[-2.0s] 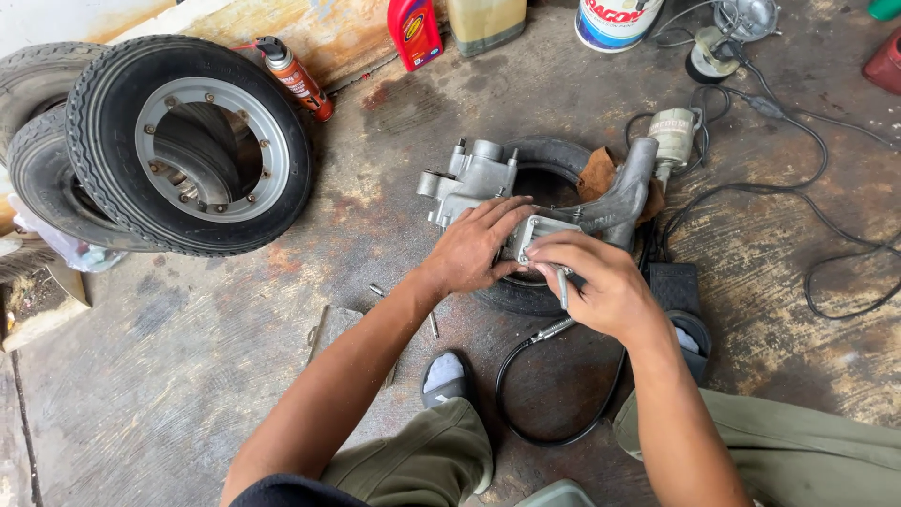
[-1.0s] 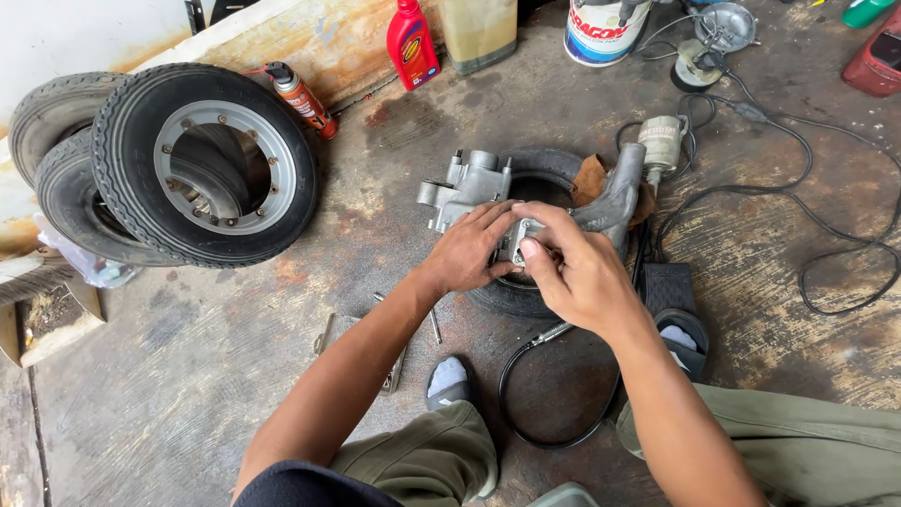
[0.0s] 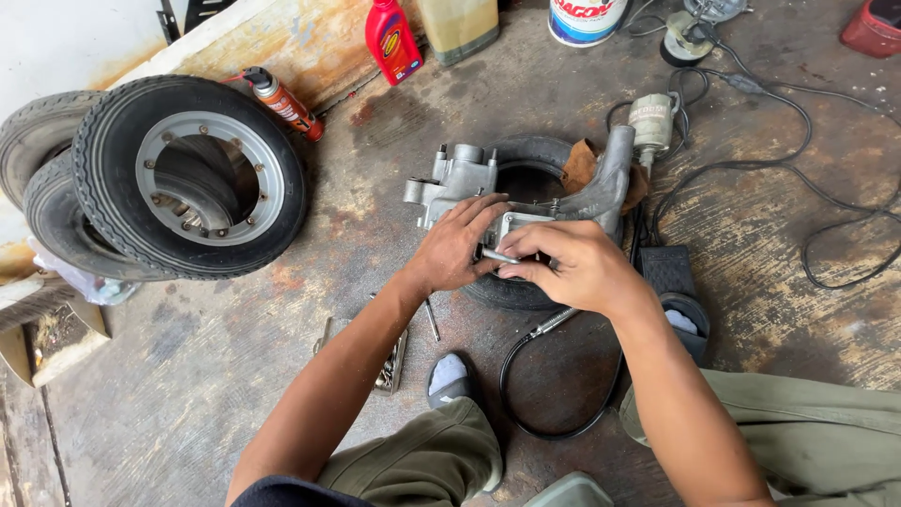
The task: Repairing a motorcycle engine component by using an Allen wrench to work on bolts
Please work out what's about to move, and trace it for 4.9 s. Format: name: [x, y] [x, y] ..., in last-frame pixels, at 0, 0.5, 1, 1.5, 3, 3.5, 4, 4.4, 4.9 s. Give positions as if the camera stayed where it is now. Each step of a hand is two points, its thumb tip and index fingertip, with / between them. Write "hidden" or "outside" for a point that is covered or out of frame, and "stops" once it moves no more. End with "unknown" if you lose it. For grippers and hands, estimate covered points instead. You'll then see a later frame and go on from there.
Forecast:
silver Allen wrench: [500, 256] [502, 247] [525, 238] [520, 239] [508, 240] [542, 252] [538, 278] [507, 277] [515, 254]
right hand: [508, 271]/[520, 262] [519, 259]/[497, 217] [522, 259]/[510, 208] [514, 257]/[512, 216] [510, 236]/[485, 220] [513, 260]/[555, 258] [547, 305]/[508, 267] [491, 296]/[521, 275] [512, 264]/[514, 232]

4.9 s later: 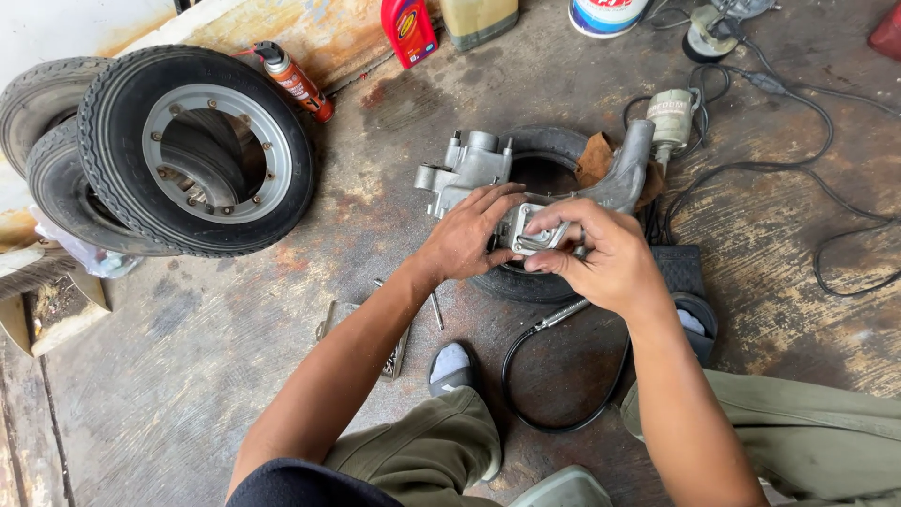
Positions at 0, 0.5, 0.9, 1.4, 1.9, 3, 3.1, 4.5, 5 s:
silver Allen wrench: [535, 244] [557, 265] [522, 266] [495, 238] [489, 239] [582, 214] [567, 216] [596, 217] [592, 229]
right hand: [531, 254]/[535, 221] [529, 260]/[557, 252] [529, 265]/[537, 259] [499, 253]/[487, 214] [496, 245]/[484, 208] [593, 211]/[582, 200] [580, 221]/[570, 214] [599, 216]/[633, 218] [619, 276]/[617, 203]

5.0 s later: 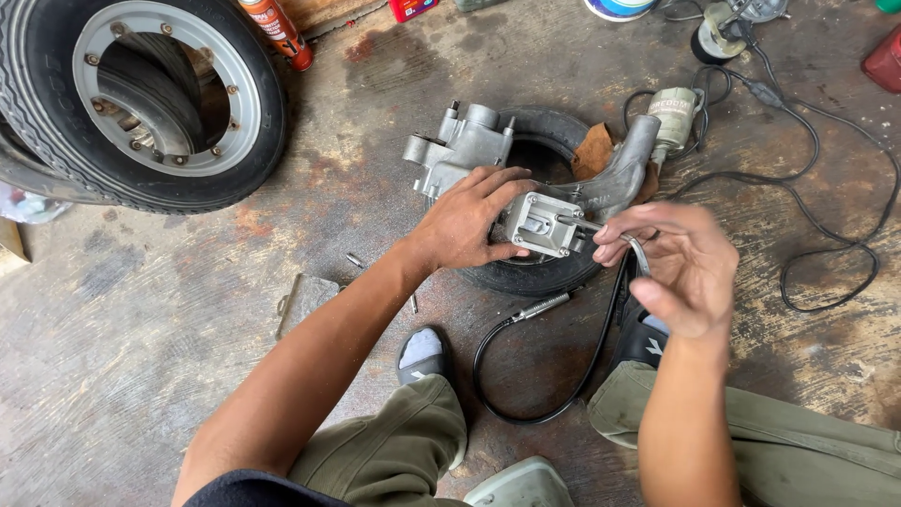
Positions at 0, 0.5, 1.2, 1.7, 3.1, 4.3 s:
silver Allen wrench: [614, 234] [646, 220] [636, 252] [613, 249] [610, 244] [609, 253]
left hand: [522, 256]/[531, 185] [523, 256]/[534, 190] [525, 257]/[532, 189] [525, 255]/[532, 188] [512, 264]/[533, 198] [496, 272]/[529, 220]
right hand: [636, 286]/[646, 210] [628, 207]/[635, 172] [603, 231]/[647, 277] [583, 284]/[609, 229] [617, 281]/[637, 246] [634, 306]/[634, 273]

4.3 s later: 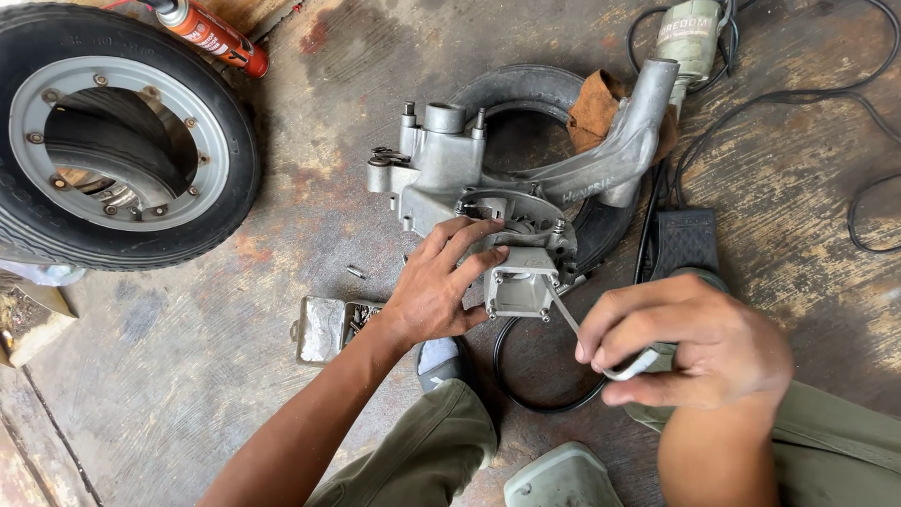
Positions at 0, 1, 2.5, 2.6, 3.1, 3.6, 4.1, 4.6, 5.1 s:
silver Allen wrench: [580, 332] [563, 310] [642, 355] [642, 354] [634, 336] [632, 315] [648, 306] [651, 313] [649, 314]
aluminium engine crankcase: [512, 194] [503, 215] [503, 211] [504, 211] [499, 211] [502, 218] [512, 218] stops
left hand: [478, 307]/[502, 252] [484, 315]/[499, 271] [478, 313]/[496, 272] [477, 313]/[496, 274] [480, 306]/[493, 267] [480, 306]/[495, 262] [484, 306]/[495, 251] stops
right hand: [614, 402]/[610, 366] [536, 366]/[511, 303] [543, 364]/[531, 348] [541, 364]/[528, 354] [540, 372]/[531, 358] [545, 359]/[525, 345] [545, 348]/[518, 314] [545, 342]/[518, 296] [544, 344]/[517, 294]

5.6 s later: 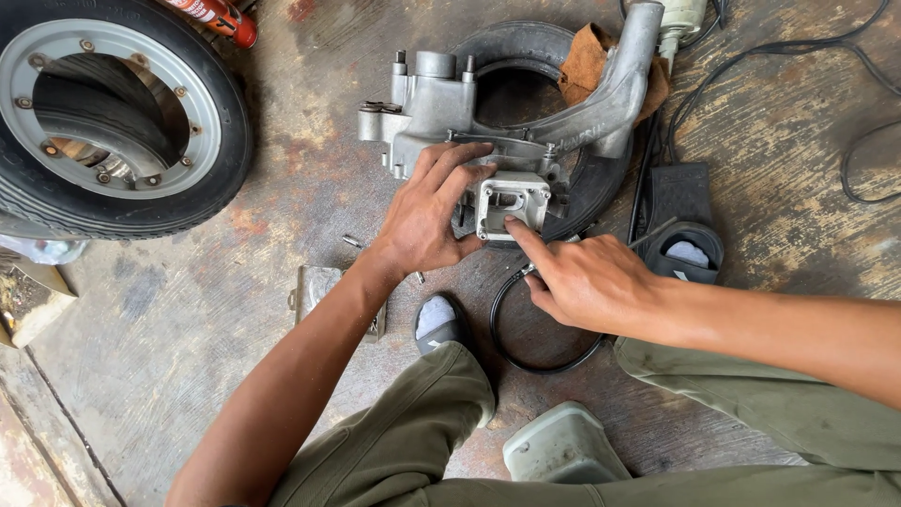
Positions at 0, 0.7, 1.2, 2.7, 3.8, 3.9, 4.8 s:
silver Allen wrench: [648, 237] [561, 253] [570, 141] [586, 155] [587, 151] [585, 159] [595, 121]
aluminium engine crankcase: [507, 139] [494, 147] [492, 146] [488, 142] [483, 137] stops
left hand: [482, 236]/[494, 169] [486, 235]/[487, 169] [475, 231]/[483, 162] stops
right hand: [542, 274]/[514, 218] [540, 269]/[519, 215] [578, 188]/[513, 180] [598, 185]/[587, 171] [569, 200]/[525, 185] [564, 201]/[520, 185] [605, 199]/[598, 186]

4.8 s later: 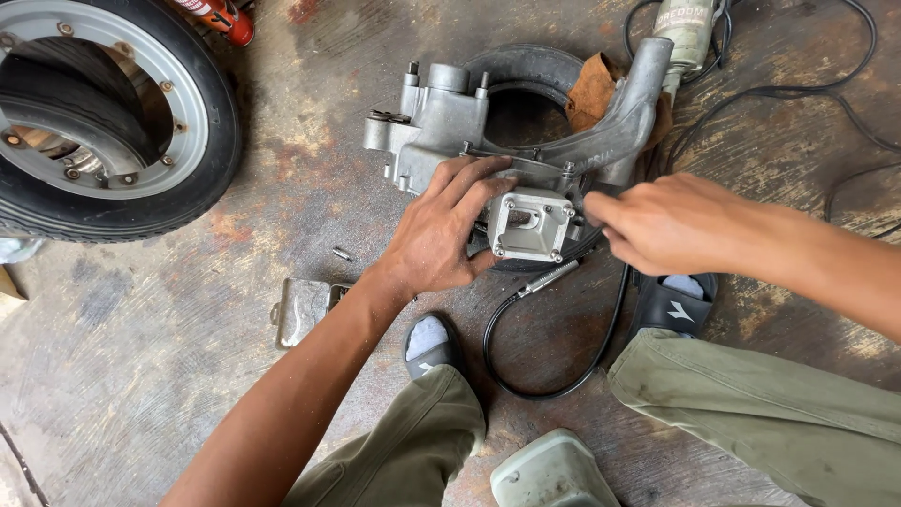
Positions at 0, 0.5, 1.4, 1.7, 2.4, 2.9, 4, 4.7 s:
silver Allen wrench: [670, 162] [689, 185] [511, 274] [453, 288] stops
aluminium engine crankcase: [514, 159] [515, 154] [522, 143] [528, 140] [514, 149] [518, 148] [513, 144] [508, 143]
thin metal marking pen: [414, 297] [414, 297] [414, 297] [457, 300] [661, 313] [588, 218] [574, 211] [561, 207]
left hand: [496, 251]/[511, 183] [500, 250]/[510, 183] [495, 232]/[516, 159] [491, 224]/[520, 158] [509, 257]/[516, 172] stops
right hand: [619, 231]/[612, 217] [618, 253]/[601, 233] [468, 285]/[458, 272] [435, 284]/[433, 290] [622, 317]/[622, 307] [571, 229]/[553, 223] [565, 225]/[546, 221] [562, 221]/[539, 215]

